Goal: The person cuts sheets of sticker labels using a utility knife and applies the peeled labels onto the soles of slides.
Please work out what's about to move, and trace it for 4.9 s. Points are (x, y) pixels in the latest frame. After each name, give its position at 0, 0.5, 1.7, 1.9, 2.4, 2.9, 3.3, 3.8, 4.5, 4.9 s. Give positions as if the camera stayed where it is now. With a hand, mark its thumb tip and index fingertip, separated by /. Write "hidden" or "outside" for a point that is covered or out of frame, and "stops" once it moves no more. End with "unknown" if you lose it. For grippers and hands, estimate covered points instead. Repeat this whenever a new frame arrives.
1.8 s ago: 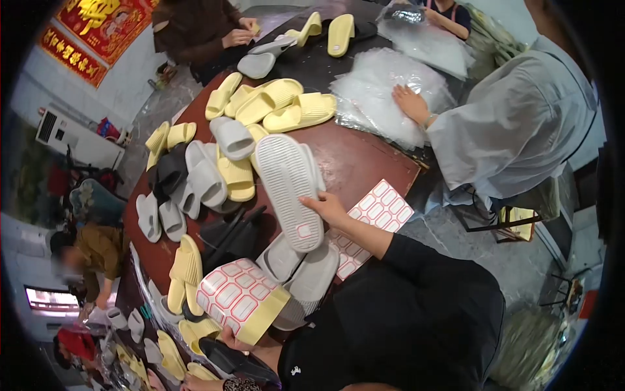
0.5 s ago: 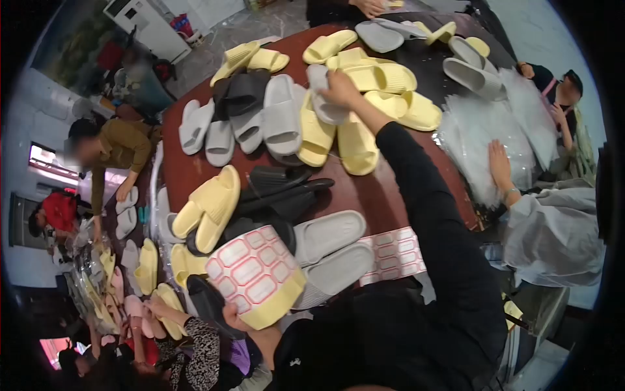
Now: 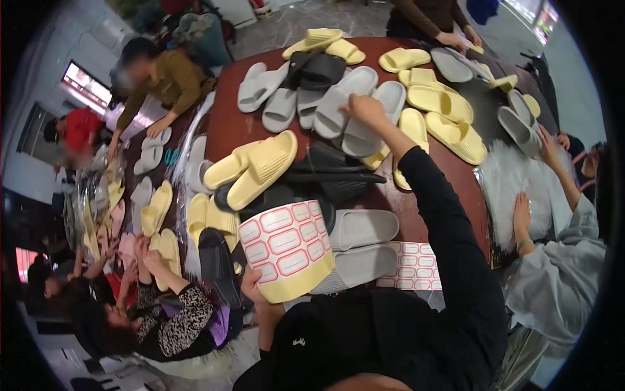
red-bordered label sheet with yellow backing: (287, 249) (271, 269) (307, 258) (315, 255) (326, 253) (329, 259) (328, 260) (302, 273) (308, 266) (327, 251)
pair of grey slides: (359, 109) (434, 145) (427, 216) (437, 206) (450, 203) (529, 144) (517, 127) stops
pair of yellow slides: (400, 149) (400, 149) (400, 149) (400, 149) (400, 149) (400, 149) (406, 145) (421, 142) (454, 190) (448, 195)
left hand: (251, 273)/(259, 241) (247, 286)/(255, 252) (279, 280)/(286, 253) (285, 276)/(296, 243) (295, 280)/(301, 244) (303, 281)/(316, 256) (300, 282)/(314, 254) (273, 297)/(280, 265) (292, 287)/(301, 274) (319, 273)/(319, 264)
right hand: (341, 107)/(354, 102) (465, 150)/(448, 139) (439, 218)/(434, 215) (452, 205)/(452, 203) (462, 193)/(465, 190) (532, 132)/(540, 127) (411, 148)/(418, 139) (429, 125)/(425, 128) (488, 202)/(462, 189) (486, 215)/(461, 202)

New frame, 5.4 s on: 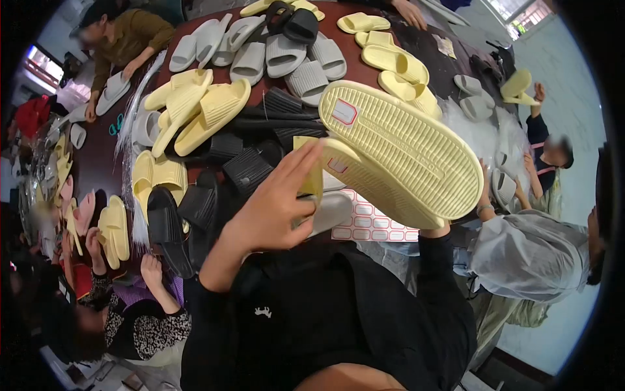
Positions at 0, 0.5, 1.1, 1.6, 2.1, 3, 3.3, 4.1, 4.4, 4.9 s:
red-bordered label sheet with yellow backing: (311, 174) (328, 167) (322, 180) (314, 170) (312, 168) (304, 194) (304, 205) (382, 229) (379, 226) (325, 228)
pair of yellow slides: (393, 158) (390, 161) (471, 102) (494, 126) stops
pair of yellow slides: (402, 78) (402, 78) (402, 78) (405, 80) (405, 82) (414, 106) (405, 128) (411, 148) (407, 142) (381, 161)
left hand: (310, 214)/(303, 204) (329, 216)/(326, 208) (299, 207)/(307, 192) (295, 197)/(299, 184) (291, 197)/(297, 180) (285, 229)/(288, 215) (282, 230)/(285, 216) (367, 249)/(370, 238) (363, 250)/(366, 241) (300, 246)/(309, 224)
right hand: (449, 163)/(421, 154) (448, 158)/(420, 151) (479, 86)/(486, 96) (412, 84)/(415, 83) (410, 90)/(413, 89) (405, 116)/(408, 107) (390, 151)/(387, 140) (390, 166)/(386, 153) (390, 155)/(390, 141) (397, 149)/(393, 137)

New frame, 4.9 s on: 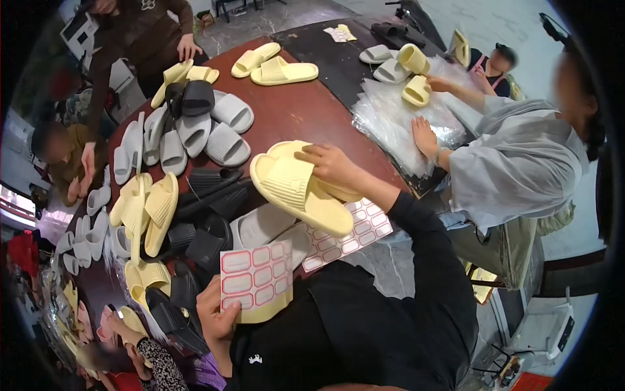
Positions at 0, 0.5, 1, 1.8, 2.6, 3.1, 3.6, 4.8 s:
red-bordered label sheet with yellow backing: (257, 281) (250, 261) (247, 249) (230, 251) (231, 259) (237, 270) (289, 248) (273, 292)
pair of yellow slides: (308, 186) (327, 153) (395, 78) (363, 68) stops
pair of grey slides: (229, 128) (229, 128) (229, 128) (231, 130) (253, 131) (294, 131) (305, 144) (312, 146)
left hand: (241, 303)/(241, 283) (234, 282)/(234, 266) (231, 268)/(231, 255) (213, 269)/(215, 261) (216, 278)/(215, 266) (220, 291)/(216, 278) (285, 273)/(278, 268) (251, 311)/(249, 303)
right hand: (314, 169)/(304, 160) (337, 142)/(335, 136) (366, 79)/(363, 75) (218, 144)/(214, 132) (242, 141)/(241, 125) (312, 108)/(302, 121) (346, 130)/(328, 138) (304, 126)/(317, 124)

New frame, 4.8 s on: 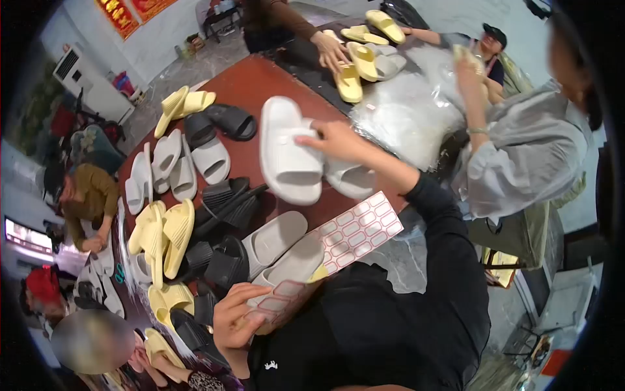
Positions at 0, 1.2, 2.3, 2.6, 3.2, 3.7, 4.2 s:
red-bordered label sheet with yellow backing: (285, 301) (244, 332) (259, 324) (291, 299) (287, 291) (283, 292) (290, 290)
pair of grey slides: (312, 156) (363, 79) stops
pair of yellow slides: hidden (156, 285) (259, 180) (303, 168) (307, 176) stops
left hand: (266, 320)/(263, 313) (245, 345)/(242, 343) (251, 336)/(250, 334) (280, 307)/(279, 301) (277, 302)/(275, 295) (274, 307)/(272, 300) (278, 303)/(275, 295)
right hand: (298, 140)/(312, 135) (156, 283)/(143, 282) (264, 221)/(258, 213) (293, 196)/(289, 188) (314, 198)/(310, 188) (307, 212)/(310, 197) (308, 209)/(314, 197)

